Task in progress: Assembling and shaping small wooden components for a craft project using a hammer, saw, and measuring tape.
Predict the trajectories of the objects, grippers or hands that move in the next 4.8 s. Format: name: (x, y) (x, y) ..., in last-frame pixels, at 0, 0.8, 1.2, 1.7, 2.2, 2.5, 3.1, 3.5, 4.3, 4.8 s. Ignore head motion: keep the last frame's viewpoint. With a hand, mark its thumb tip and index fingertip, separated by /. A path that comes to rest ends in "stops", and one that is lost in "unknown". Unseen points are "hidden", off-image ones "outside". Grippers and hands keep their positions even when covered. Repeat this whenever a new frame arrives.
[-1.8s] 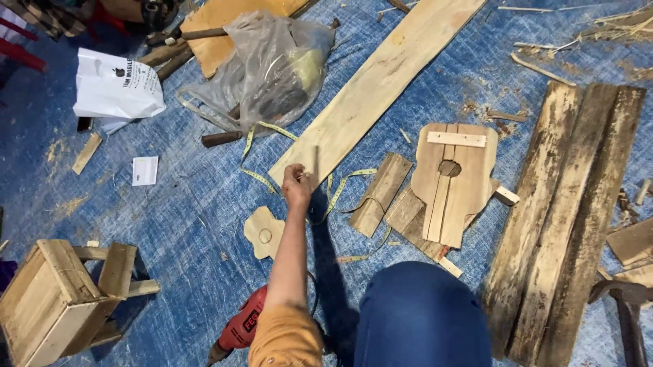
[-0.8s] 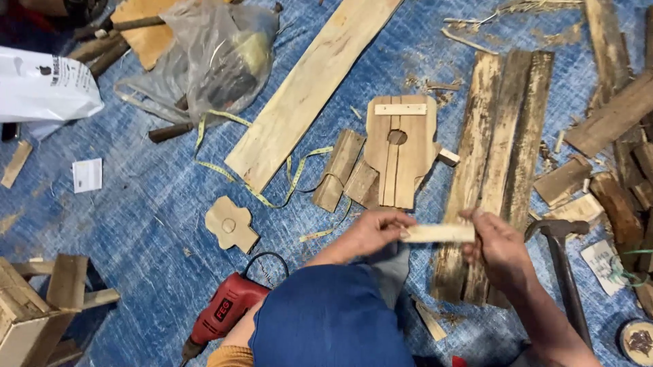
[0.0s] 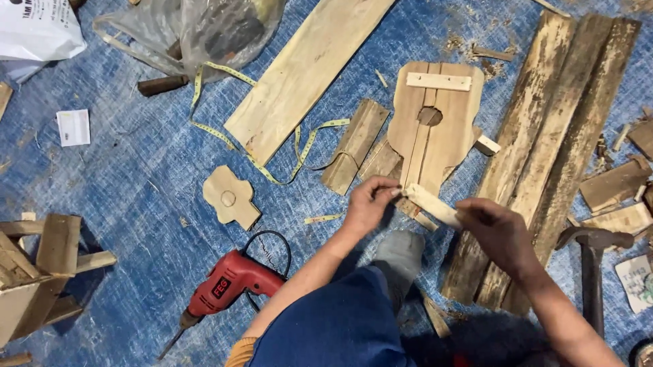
small pale wooden strip: (435, 207) (400, 219) (387, 223) (279, 150) (282, 146) (284, 144) (287, 138) stops
short brown wood offcut: (614, 183) (614, 183) (614, 183) (614, 183) (614, 183) (614, 183) (614, 183) (614, 183) (644, 174) (635, 166)
left hand: (398, 191)/(398, 182) (386, 206)/(380, 205) (391, 226)/(387, 217) (272, 138)/(275, 152) (345, 156)/(336, 123) (512, 344)/(579, 269) outside (570, 304)/(600, 299) (549, 285)/(570, 239) (542, 273)/(564, 232)
right hand: (456, 220)/(458, 205) (423, 238)/(425, 231) (431, 279)/(431, 269) (464, 315)/(467, 304) (538, 307)/(530, 303) (585, 295)/(584, 298) outside (634, 200)/(641, 195) (602, 178)/(648, 187) (597, 174)/outside

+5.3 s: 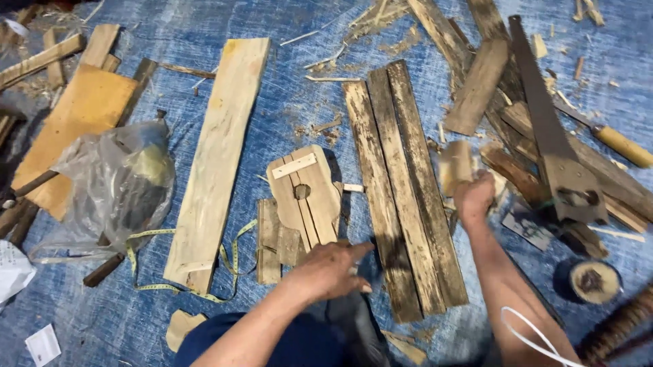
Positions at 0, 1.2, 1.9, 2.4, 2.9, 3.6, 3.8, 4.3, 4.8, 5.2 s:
hand saw with green string: (552, 138) (559, 145) (573, 131) (583, 117) (588, 123) stops
short brown wood offcut: (455, 167) hidden (538, 228) (538, 228) (538, 228) (538, 228) (523, 217) (563, 226) (519, 252) (519, 252)
white printed paper label: (527, 225) (527, 225) (527, 225) (527, 225) (527, 225) (527, 225) (527, 225) (527, 225) (518, 219) (501, 198)
short bark-covered log: (520, 180) (520, 180) (520, 180) (520, 180) (528, 184) (547, 195) stops
left hand: (357, 284)/(371, 243) (358, 302)/(368, 258) (358, 299)/(369, 258) (358, 298)/(366, 257) (359, 296)/(365, 257) (368, 298)/(371, 259) (366, 298)/(369, 259) (366, 299)/(373, 257) stops
right hand: (467, 183)/(479, 173) (548, 213)/(585, 211) (600, 178)/(606, 176) (611, 175)/(607, 178) (512, 212)/(539, 192) (504, 227)/(535, 225) (512, 236)/(523, 211) (559, 217)/(546, 220) (523, 238)/(527, 214) (509, 204)/(520, 213)

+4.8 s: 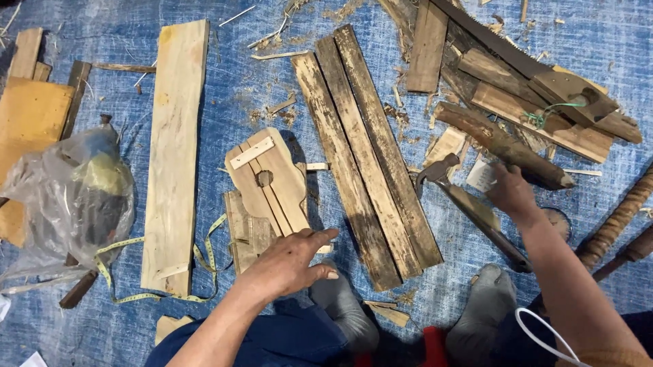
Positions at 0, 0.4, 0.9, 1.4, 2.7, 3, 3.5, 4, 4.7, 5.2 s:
white printed paper label: (483, 173) (462, 155) (396, 113) stops
pale rectangular wood block: (446, 149) (446, 149) (446, 149) (446, 149) (446, 149) (446, 149) (446, 149) (446, 149) (467, 128) (457, 143)
left hand: (328, 275)/(333, 232) (327, 274)/(333, 231) (326, 267)/(327, 226) (327, 261)/(326, 220) (314, 278)/(313, 233) (324, 276)/(323, 232) (327, 271)/(338, 228) (328, 271)/(335, 228) (327, 269)/(338, 225) (338, 261)/(340, 224)
right hand: (490, 192)/(492, 167) (472, 159)/(484, 167) (432, 153)/(453, 145) (406, 176)/(413, 160) (390, 303)/(400, 301) (414, 216)/(416, 215) (444, 138)/(467, 136) (422, 151)/(466, 127) (455, 141)/(463, 138) (461, 139)/(463, 130)

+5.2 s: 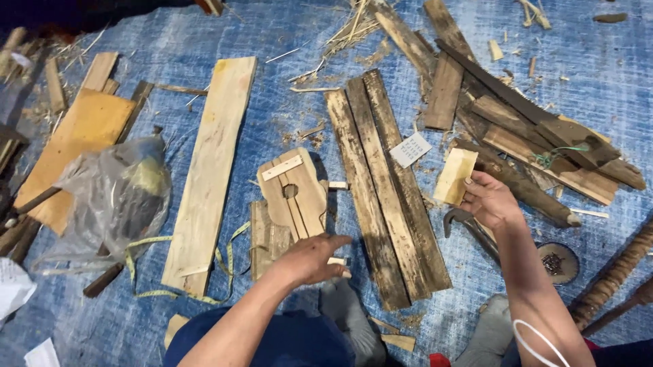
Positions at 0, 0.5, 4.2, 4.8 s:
small pale wooden strip: (193, 270) (193, 270) (225, 217) (362, 214)
pale rectangular wood block: (455, 176) (437, 205) (443, 167) (443, 167)
left hand: (344, 273)/(348, 242) (345, 274)/(344, 241) (236, 230)/(232, 224) (335, 233)/(338, 221)
right hand: (461, 180)/(463, 173) (453, 200)/(454, 201) (419, 278)/(419, 276) (443, 206)/(423, 194)

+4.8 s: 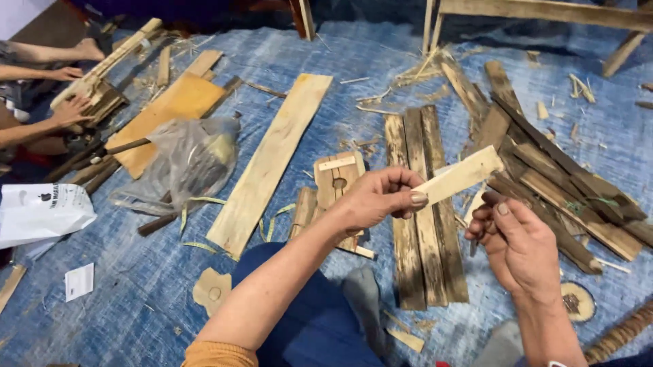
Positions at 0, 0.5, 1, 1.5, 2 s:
small pale wooden strip: (456, 177) (449, 213) (463, 233) (451, 227) (457, 235)
left hand: (420, 200)/(422, 194) (419, 215)/(424, 214) (440, 235)/(437, 225) (430, 224)/(434, 212) (442, 241)/(441, 234)
right hand: (503, 207)/(486, 198) (486, 217)/(476, 203) (492, 227)/(482, 220) (487, 236)/(487, 226) (476, 232)/(477, 226)

